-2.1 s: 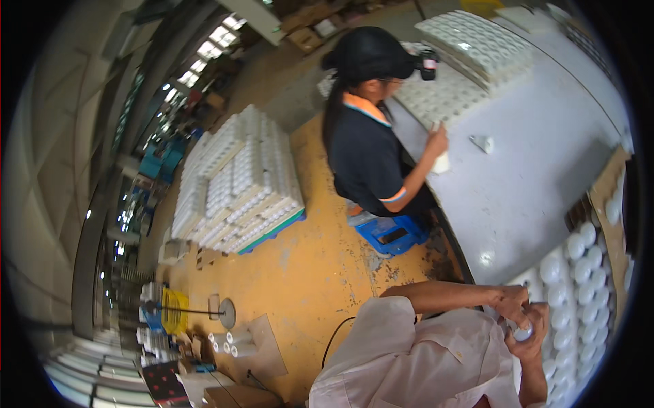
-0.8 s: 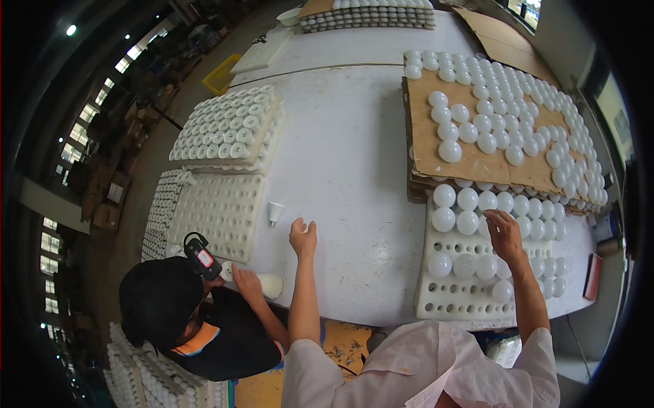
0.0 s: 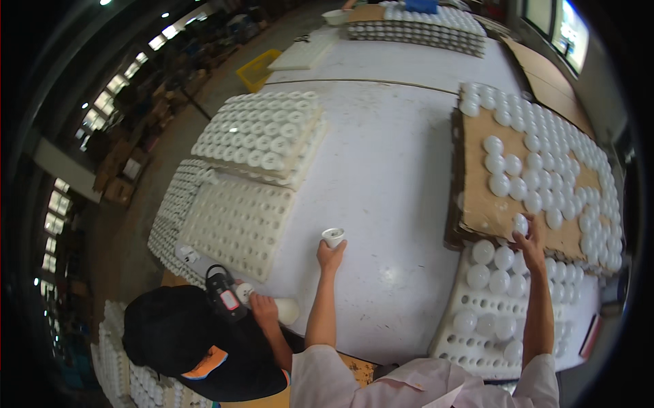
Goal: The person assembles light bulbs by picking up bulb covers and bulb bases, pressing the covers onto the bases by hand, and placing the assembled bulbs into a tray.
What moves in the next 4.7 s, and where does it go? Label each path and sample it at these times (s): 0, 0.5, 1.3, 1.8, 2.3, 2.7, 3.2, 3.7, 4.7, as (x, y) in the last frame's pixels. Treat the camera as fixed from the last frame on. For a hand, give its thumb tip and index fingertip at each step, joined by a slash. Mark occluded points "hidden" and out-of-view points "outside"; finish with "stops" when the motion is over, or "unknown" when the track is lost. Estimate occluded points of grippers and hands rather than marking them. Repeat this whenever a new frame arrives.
white bulb base: (333, 239) (473, 344) (478, 374) (477, 376) (477, 383) (480, 372) hidden hidden hidden
white dome bulb cover: (520, 225) (504, 344) (490, 377) (481, 377) (482, 382) (487, 369) (499, 342) (502, 346) (502, 346)
white bulb base: hidden (337, 277) (337, 277) (337, 277) (337, 277) (337, 277) (337, 277) (316, 255) (420, 370)
white dome bulb cover: (532, 201) (532, 201) (532, 201) (532, 201) (532, 201) (532, 201) (532, 201) (532, 201) (528, 240)
left hand: (340, 246)/(327, 239) (462, 353)/(465, 339) (471, 382)/(470, 371) (478, 376)/(469, 368) (481, 378)/(471, 372) (474, 366)/(469, 362) (413, 319)/(410, 310) (314, 261)/(306, 242) (425, 346)/(422, 333)
right hand: (511, 236)/(516, 214) (484, 362)/(500, 323) (473, 390)/(487, 358) (469, 384)/(480, 362) (466, 385)/(479, 370) (475, 378)/(489, 362) (484, 357)/(488, 342) (515, 273)/(523, 253) (533, 252)/(528, 229)

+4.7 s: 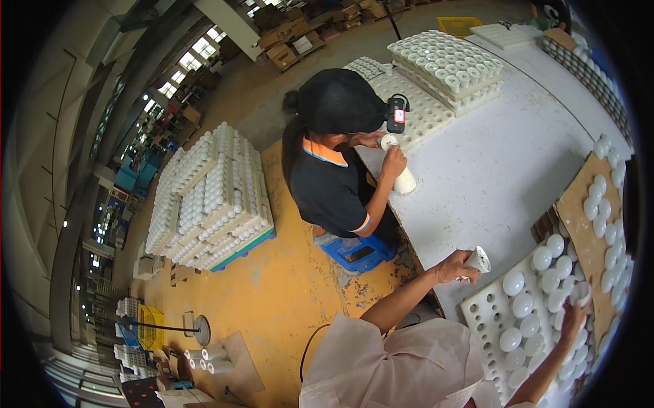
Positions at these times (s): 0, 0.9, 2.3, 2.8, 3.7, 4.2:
white bulb base: (476, 261) (513, 315) (527, 301) hidden hidden hidden
white dome bulb cover: (580, 295) (508, 328) (521, 313) (503, 322) (508, 315) (508, 315)
white bulb base: (388, 143) (388, 143) (388, 143) (388, 143) (477, 175) (479, 237)
white dome bulb cover: (600, 225) (600, 225) (600, 225) (600, 225) (601, 231) (595, 250)
left hand: (478, 274)/(481, 267) (482, 328)/(490, 317) (504, 299)/(502, 304) (464, 201)/(463, 193) (478, 195)/(470, 178) (472, 258)/(477, 253)
right hand: (579, 303)/(586, 287) (483, 337)/(513, 308) (505, 315)/(523, 304) (485, 329)/(496, 318) (591, 260)/(606, 237) (588, 262)/(600, 248)

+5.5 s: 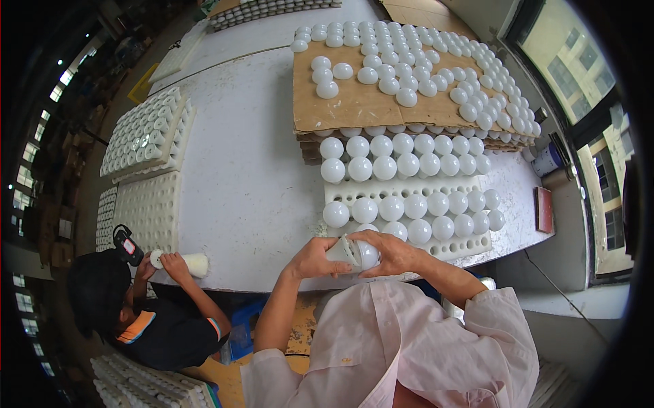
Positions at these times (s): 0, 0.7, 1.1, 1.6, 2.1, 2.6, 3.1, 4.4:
white dome bulb cover: (365, 255) (360, 254) (358, 262) (362, 269) (361, 267) (362, 264) (343, 239) (337, 237)
white bulb base: (157, 259) (157, 259) (157, 259) (157, 259) (157, 259) (157, 259) (157, 259) (260, 240)
left hand: (353, 269)/(350, 255) (347, 276)/(344, 262) (350, 279)/(345, 266) (358, 278)/(355, 268) (360, 265)/(356, 268) (362, 261)/(359, 272) (276, 220)/(274, 217) (268, 249)/(261, 241)
right hand: (365, 278)/(350, 237) (359, 277)/(346, 236) (357, 279)/(345, 245) (354, 282)/(345, 256) (353, 281)/(345, 256) (357, 278)/(352, 256) (347, 253)/(337, 237) (400, 105)/(414, 91)

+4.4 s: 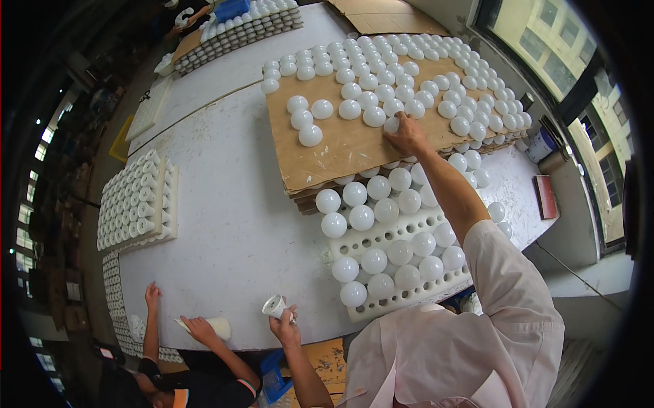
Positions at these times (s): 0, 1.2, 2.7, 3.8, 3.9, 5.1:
white bulb base: (276, 308) (432, 361) hidden hidden hidden hidden
white dome bulb cover: (392, 124) (408, 310) (359, 315) stops
left hand: (284, 310)/(275, 301) (390, 327)/(385, 310) (367, 315)/(355, 298) (342, 317)/(335, 312) (343, 317)/(336, 312) (350, 314)/(337, 307)
right hand: (388, 135)/(399, 114) (403, 326)/(386, 293) (369, 325)/(353, 323) (478, 271)/(494, 248) (479, 271)/(494, 248) (512, 239)/(508, 225)

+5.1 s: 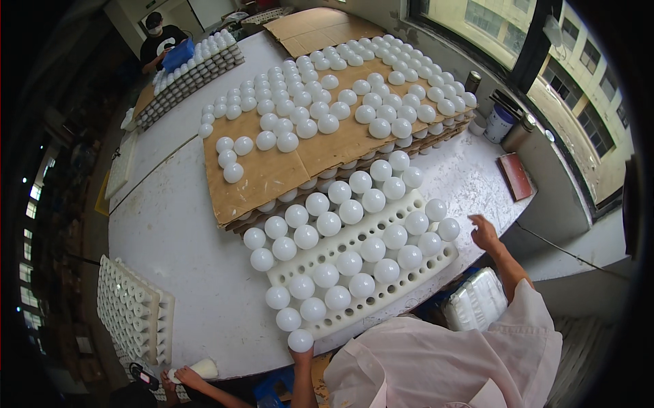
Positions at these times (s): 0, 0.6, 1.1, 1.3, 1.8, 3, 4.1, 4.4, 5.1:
white bulb base: (174, 376) (174, 376) (174, 376) (206, 317) (224, 324) (314, 343) (322, 345) (322, 345) (327, 340)
white dome bulb cover: (379, 128) (403, 122) (407, 198) (403, 252) (322, 299) (336, 331) (343, 337) (343, 338) (346, 329)
left hand: (315, 336)/(302, 330) (301, 356)/(294, 352) (222, 337)/(204, 330) (217, 325)/(203, 319) (239, 324)/(231, 317) (341, 347)/(329, 329) (341, 336)/(338, 328) (342, 339)/(338, 330) (352, 334)/(343, 327)
right hand: (476, 231)/(468, 217) (402, 129)/(406, 109) (411, 202)/(411, 172) (416, 249)/(409, 216) (339, 317)/(322, 276) (346, 348)/(322, 319) (342, 343)/(324, 335) (342, 345)/(325, 336) (347, 339)/(334, 330)

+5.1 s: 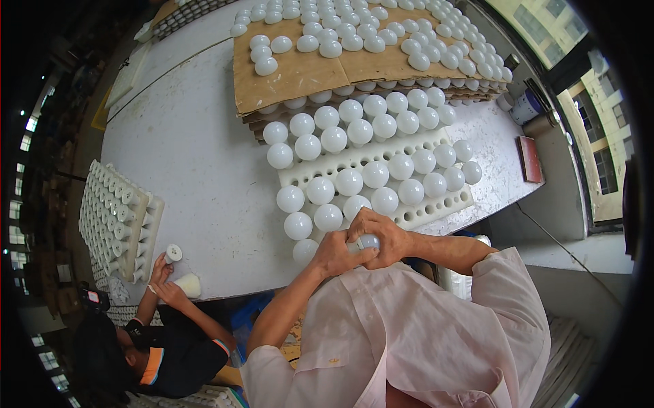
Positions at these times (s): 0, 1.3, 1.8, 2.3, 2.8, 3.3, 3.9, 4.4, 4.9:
white bulb base: (355, 246) (322, 227) hidden hidden hidden hidden hidden hidden hidden
white dome bulb cover: (369, 243) (338, 211) (337, 243) (331, 244) (331, 244) hidden hidden hidden hidden
white bulb base: (173, 254) (173, 254) (183, 216) (188, 212) (226, 267) (317, 229) (333, 245) (329, 255) (339, 258)
white dome bulb cover: (419, 61) (419, 61) (419, 61) (419, 61) (414, 59) (404, 136) (362, 232) (351, 247) (356, 252)
left hand: (370, 253)/(358, 246) (325, 213)/(339, 220) (197, 227)/(185, 226) (200, 215)/(187, 216) (242, 271)/(232, 260) (321, 251)/(319, 234) (344, 261)/(341, 242) (347, 266)/(338, 246) (354, 253)/(344, 246)
right hand: (366, 256)/(357, 241) (337, 236)/(330, 197) (348, 260)/(327, 247) (385, 181)/(380, 158) (410, 67)/(424, 54) (403, 161)/(389, 120) (365, 258)/(343, 218) (358, 268)/(333, 230) (352, 264)/(336, 235)

